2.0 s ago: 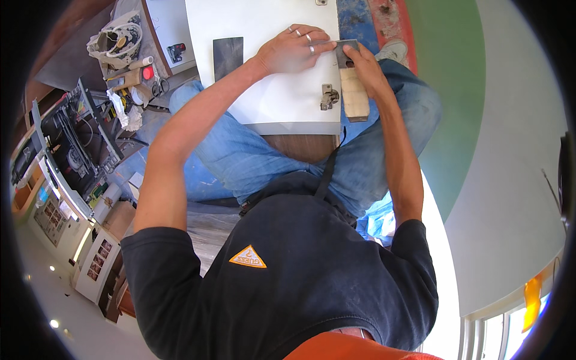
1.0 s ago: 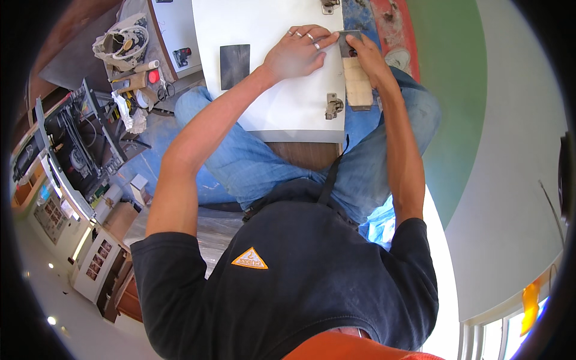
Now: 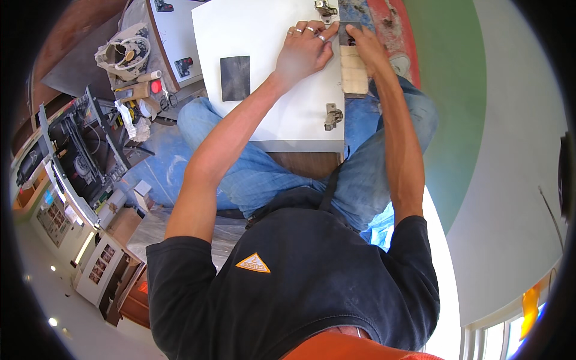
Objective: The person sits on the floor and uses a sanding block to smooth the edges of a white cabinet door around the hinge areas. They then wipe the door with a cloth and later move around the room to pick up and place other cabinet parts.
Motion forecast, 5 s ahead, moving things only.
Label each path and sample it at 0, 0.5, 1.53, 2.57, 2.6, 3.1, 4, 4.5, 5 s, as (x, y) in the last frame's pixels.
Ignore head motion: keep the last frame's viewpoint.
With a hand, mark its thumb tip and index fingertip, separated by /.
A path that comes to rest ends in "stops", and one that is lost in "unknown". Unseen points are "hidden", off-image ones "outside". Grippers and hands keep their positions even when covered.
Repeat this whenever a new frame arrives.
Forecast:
wooden sanding block: (353, 58) (346, 55) (348, 28) (356, 17) (357, 18) (372, 37) (146, 81) (144, 86) (144, 86)
dark sandpaper sheet: (235, 78) (235, 78) (235, 78) (235, 78) (235, 78) (235, 78) (239, 74) (212, 84) (368, 90)
left hand: (324, 45)/(337, 27) (324, 41)/(338, 22) (323, 39)/(331, 17) (326, 38)/(330, 27) (326, 38)/(330, 26) (328, 32)/(331, 22) (142, 78)/(145, 74) (174, 92)/(173, 78) (281, 48)/(279, 35)
right hand: (347, 27)/(342, 29) (346, 24)/(344, 26) outside/(341, 5) outside outside (365, 9)/(370, 6) (259, 62)/(251, 33) (238, 87)/(249, 74) (358, 85)/(372, 55)

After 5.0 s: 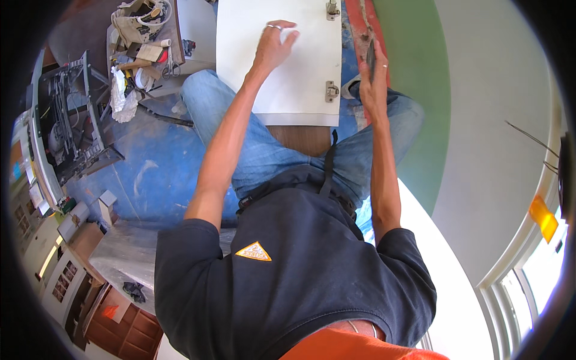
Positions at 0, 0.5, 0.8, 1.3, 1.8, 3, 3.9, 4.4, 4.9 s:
dark sandpaper sheet: (371, 59) (336, 51) (335, 39) (340, 42) (342, 7) (343, 51) (195, 35) (145, 44) (145, 44)
white wiping cloth: (118, 89) (118, 89) (118, 89) (118, 89) (118, 89) (118, 89) (127, 77) (72, 102) (368, 49)
left hand: (295, 33)/(294, 25) (281, 38)/(280, 27) (282, 39)/(282, 28) (282, 40)/(281, 28) (282, 40)/(283, 29) (304, 45)/(310, 41) (137, 82)/(124, 80) (74, 103)/(74, 103) (325, 80)/(337, 62)
right hand: (358, 64)/(369, 42) (325, 67)/(336, 42) (323, 57)/(340, 36) (325, 40)/(349, 27) (338, 12)/(346, 0) (361, 53)/(357, 47) (319, 86)/(313, 73) (254, 81)/(256, 53) (402, 30)/(375, 17)

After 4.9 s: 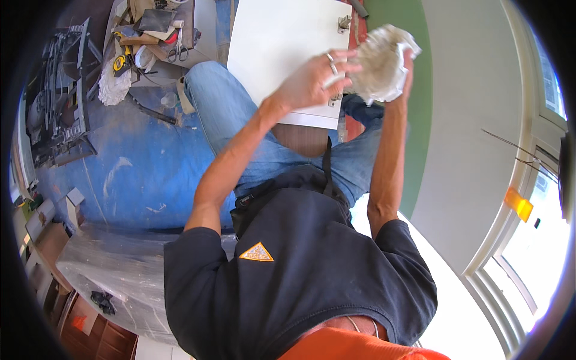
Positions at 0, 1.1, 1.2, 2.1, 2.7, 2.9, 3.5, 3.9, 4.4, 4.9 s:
white wiping cloth: (382, 63) (340, 64) (338, 62) (344, 41) (345, 33) (347, 32) (344, 33) (344, 33) (329, 0) (377, 35)
left hand: (346, 84)/(358, 70) (288, 42)/(288, 31) (288, 42)/(288, 32) stops
right hand: (408, 52)/(386, 38) (344, 57)/(349, 53) (346, 51)/(351, 51) (349, 26)/(353, 28) (350, 17)/(352, 20) (351, 18)/(351, 22) (350, 18)/(350, 22) (349, 22)/(348, 26) (315, 1)/outside (378, 20)/(379, 20)

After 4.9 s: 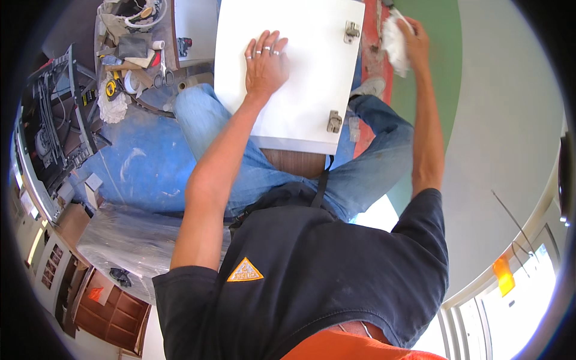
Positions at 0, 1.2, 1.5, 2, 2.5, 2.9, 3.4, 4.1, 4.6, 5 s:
white wiping cloth: (395, 43) (350, 119) (338, 127) (340, 124) (336, 146) (340, 152) (333, 147) (319, 154) (340, 116) (350, 103)
right hand: (399, 22)/(401, 20) (351, 102)/(356, 100) (346, 102)/(350, 106) (347, 104)/(351, 105) (340, 122)/(344, 123) (341, 134)/(346, 133) (341, 130)/(345, 131) (314, 145)/(312, 138) (342, 98)/(344, 91) (346, 80)/(352, 75)

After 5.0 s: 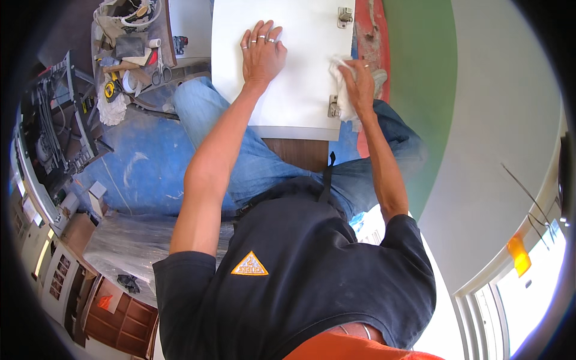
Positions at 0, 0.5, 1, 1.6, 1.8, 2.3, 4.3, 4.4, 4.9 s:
white wiping cloth: (349, 88) (347, 64) (354, 51) (359, 25) (373, 10) (353, 22) (132, 51) stops
left hand: (278, 43)/(279, 29) (279, 45)/(279, 31) (279, 45)/(279, 31) (279, 45)/(280, 31) (280, 46)/(281, 32) (282, 42)/(282, 29) (273, 84)/(274, 75) (255, 77)/(253, 68) (222, 67)/(224, 72)
right hand: (344, 66)/(349, 60) (340, 42)/(343, 37) (348, 39)/(346, 33) (349, 4)/outside outside (322, 29)/(320, 30) (310, 30)/(314, 15) (369, 50)/(374, 39) (350, 74)/(348, 74)

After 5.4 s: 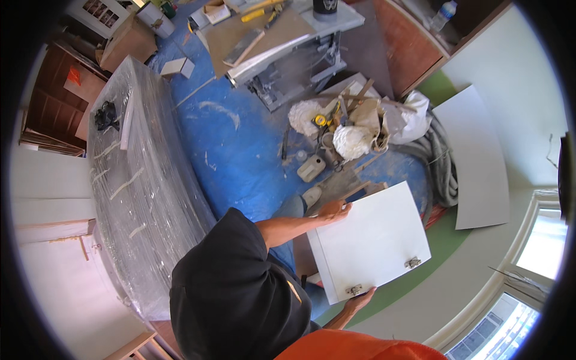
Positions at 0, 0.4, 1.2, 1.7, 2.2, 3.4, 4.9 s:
white cabinet door with hinges: (371, 243) (341, 262) (243, 219) (196, 172) (195, 141) (200, 63) (211, 48)
left hand: (351, 206)/(343, 207) (308, 225)/(300, 224) (218, 201)/(221, 208) (178, 184)/(185, 195) (182, 172)/(191, 180) (161, 138)/(166, 143) (164, 72)/(165, 75)
right hand: (377, 289)/(371, 280) (356, 297)/(355, 284) (274, 241)/(278, 234) (225, 151)/(222, 159) (200, 121)/(208, 121) (203, 60)/(206, 55) (214, 51)/(221, 49)

